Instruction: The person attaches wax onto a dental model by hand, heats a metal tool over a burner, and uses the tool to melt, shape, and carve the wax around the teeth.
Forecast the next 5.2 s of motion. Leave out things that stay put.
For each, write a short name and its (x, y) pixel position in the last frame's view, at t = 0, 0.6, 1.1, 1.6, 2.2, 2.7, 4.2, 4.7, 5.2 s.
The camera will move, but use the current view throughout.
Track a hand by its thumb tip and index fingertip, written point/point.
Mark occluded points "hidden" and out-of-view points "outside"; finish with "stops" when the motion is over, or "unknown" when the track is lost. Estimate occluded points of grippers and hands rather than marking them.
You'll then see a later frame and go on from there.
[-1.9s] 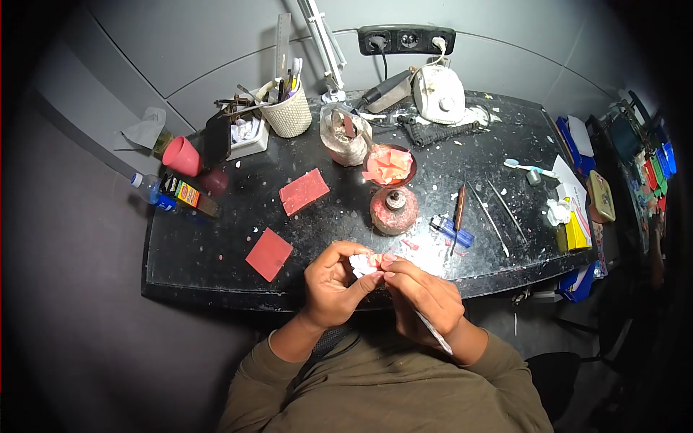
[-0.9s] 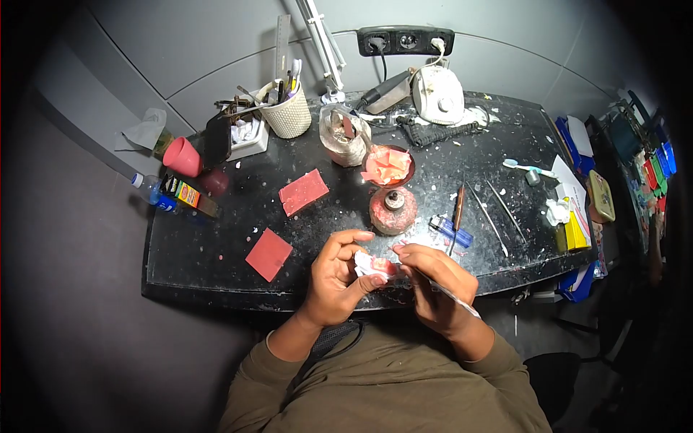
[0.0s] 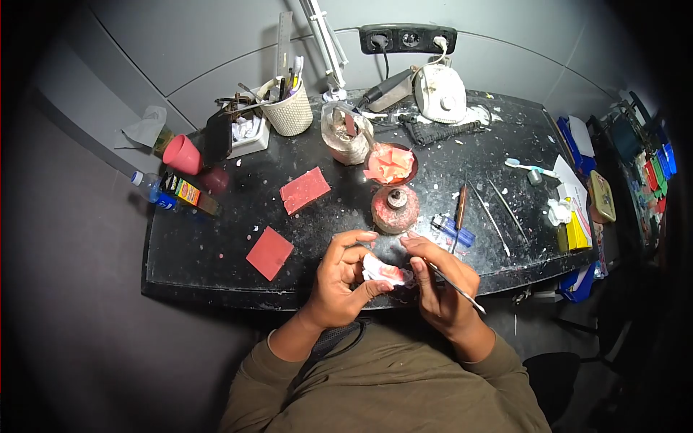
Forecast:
white dental model with pink wax: (387, 273) (372, 268) (371, 267) (373, 266) (374, 266) (372, 264) (380, 262) (373, 262) (373, 263)
flat metal wax knife: (447, 279) (425, 320) (423, 318) (424, 316) (424, 305) (427, 312) (451, 293) (433, 304) (440, 298)
left hand: (389, 284)/(374, 236) (382, 277)/(370, 258) (382, 279)/(369, 258) (380, 273)/(370, 254) (380, 277)/(372, 257) (379, 276)/(365, 258) (378, 273)/(369, 254) stops
right hand: (410, 261)/(414, 247) (396, 284)/(396, 273) (395, 281)/(397, 270) (395, 280)/(399, 269) (404, 272)/(403, 260) (395, 281)/(398, 271) (417, 267)/(421, 257) (399, 279)/(402, 270) (404, 278)/(405, 270)

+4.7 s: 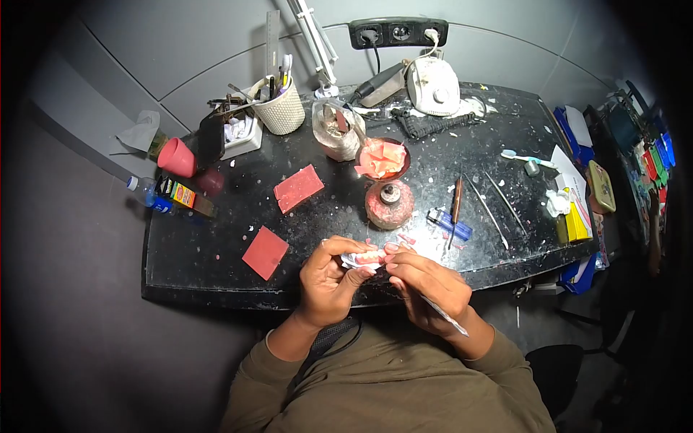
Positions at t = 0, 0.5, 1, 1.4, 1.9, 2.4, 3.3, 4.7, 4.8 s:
white dental model with pink wax: (367, 259) (367, 260) (368, 261) (369, 263) (371, 261) (367, 260) (377, 263) (353, 302) (353, 303)
flat metal wax knife: (429, 301) (435, 295) (442, 288) (440, 285) (443, 288) (437, 291) (441, 277) (408, 323) (407, 322)
right hand: (394, 275)/(395, 266) (399, 275)/(399, 267) (405, 274)/(403, 267) (406, 270)/(405, 265) (405, 272)/(407, 264) (399, 276)/(400, 267) (408, 259)/(408, 243) (376, 318)/(372, 307) (375, 317)/(373, 308)

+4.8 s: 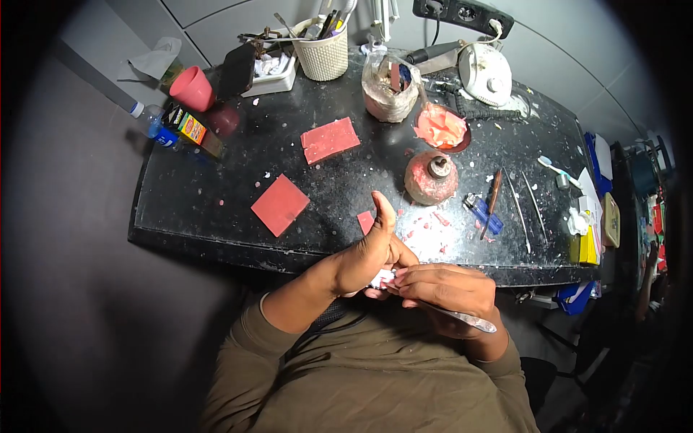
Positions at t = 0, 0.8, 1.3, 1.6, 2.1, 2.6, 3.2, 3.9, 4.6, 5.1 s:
white dental model with pink wax: (382, 279) (382, 279) (382, 276) (385, 277) (396, 264) (393, 263) (392, 266) (400, 264) (392, 264) (391, 264)
flat metal wax knife: (444, 311) (442, 312) (445, 308) (462, 304) (459, 303) (448, 299) (454, 298) (488, 289) (449, 290) (463, 290)
left hand: (370, 193)/(418, 294) (370, 187)/(416, 291) (367, 180)/(416, 286) (362, 180)/(421, 284) (340, 199)/(425, 258) (343, 202)/(420, 265) (345, 198)/(412, 264) (347, 188)/(425, 256) (350, 191)/(415, 264) (355, 179)/(424, 257)
right hand: (408, 300)/(409, 289) (408, 295)/(411, 286) (410, 290)/(412, 280) (422, 285)/(426, 277) (416, 293)/(427, 282) (406, 289)/(415, 277) (413, 286)/(421, 275) (444, 279)/(447, 271) (408, 284)/(417, 273) (421, 275)/(428, 268)

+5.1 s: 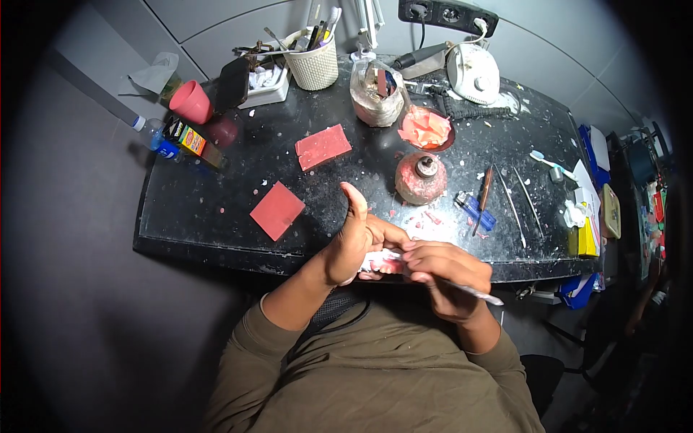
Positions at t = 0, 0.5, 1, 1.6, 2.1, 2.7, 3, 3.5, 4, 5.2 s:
white dental model with pink wax: (381, 262) (388, 223) (395, 236) (390, 236) (389, 236) (393, 235) (393, 235) (395, 233) (384, 231) (381, 248)
flat metal wax knife: (453, 285) (485, 269) (466, 283) (462, 284) (462, 281) (468, 274) (468, 273) (476, 257) (499, 259) (442, 284)
left hand: (343, 181)/(415, 255) (391, 231)/(396, 181) (401, 274)/(388, 197) (403, 285)/(379, 200) (406, 281)/(376, 203) (396, 259)/(386, 194) (392, 253)/(394, 196) (394, 247)/(399, 197) (380, 211)/(404, 194) (338, 192)/(404, 246)
right hand: (411, 272)/(417, 264) (458, 255)/(456, 247) (427, 272)/(430, 261) (424, 270)/(426, 259) (427, 267)/(428, 259) (430, 265)/(431, 259) (430, 264)/(430, 258) (429, 258)/(424, 256) (477, 270)/(464, 262) (402, 270)/(403, 259)

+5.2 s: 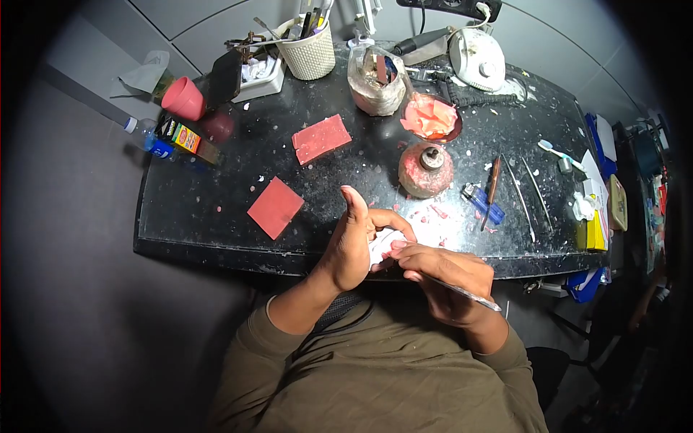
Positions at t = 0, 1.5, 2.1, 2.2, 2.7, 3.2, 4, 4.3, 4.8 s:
white dental model with pink wax: (384, 247) (390, 255) (383, 267) (383, 267) (381, 269) (380, 267) (380, 268) (386, 270) (391, 270)
flat metal wax knife: (449, 286) (467, 289) (455, 290) (454, 290) (458, 292) (456, 302) (459, 296) (478, 282) (468, 294)
left hand: (337, 188)/(409, 243) (335, 215)/(415, 229) (327, 203)/(414, 261) (328, 202)/(414, 259) (322, 194)/(411, 262) (322, 187)/(405, 264) (330, 183)/(411, 259) (338, 182)/(418, 267) (350, 205)/(419, 260)
right hand: (407, 271)/(408, 260) (425, 270)/(431, 260) (413, 287)/(415, 275) (413, 287)/(415, 276) (415, 284)/(420, 275) (415, 279)/(420, 271) (415, 279)/(419, 271) (443, 263)/(447, 256) (424, 288)/(431, 277)

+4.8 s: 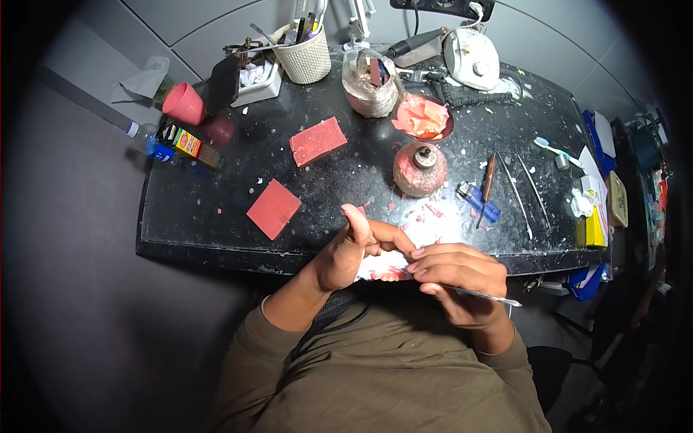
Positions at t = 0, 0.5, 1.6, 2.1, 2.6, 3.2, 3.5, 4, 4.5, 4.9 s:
white dental model with pink wax: (384, 267) (385, 266) (373, 273) (372, 275) (380, 275) (376, 273) (379, 281) (382, 274) (377, 277) (390, 261)
flat metal wax knife: (461, 290) (456, 294) (452, 313) (455, 298) (466, 296) (452, 299) (454, 312) (457, 299) (453, 306) (512, 267)
left hand: (343, 204)/(413, 258) (350, 215)/(410, 251) (340, 190)/(404, 264) (337, 190)/(408, 263) (341, 196)/(414, 261) (336, 195)/(406, 263) (352, 190)/(413, 277) (343, 212)/(409, 264) (343, 201)/(409, 267) (344, 225)/(414, 253)
right hand: (417, 285)/(424, 273) (413, 283)/(419, 275) (412, 289)/(416, 281) (414, 289)/(417, 280) (419, 286)/(424, 277) (409, 287)/(414, 280) (423, 279)/(426, 270) (417, 294)/(421, 281) (410, 289)/(414, 282) (490, 263)/(482, 253)

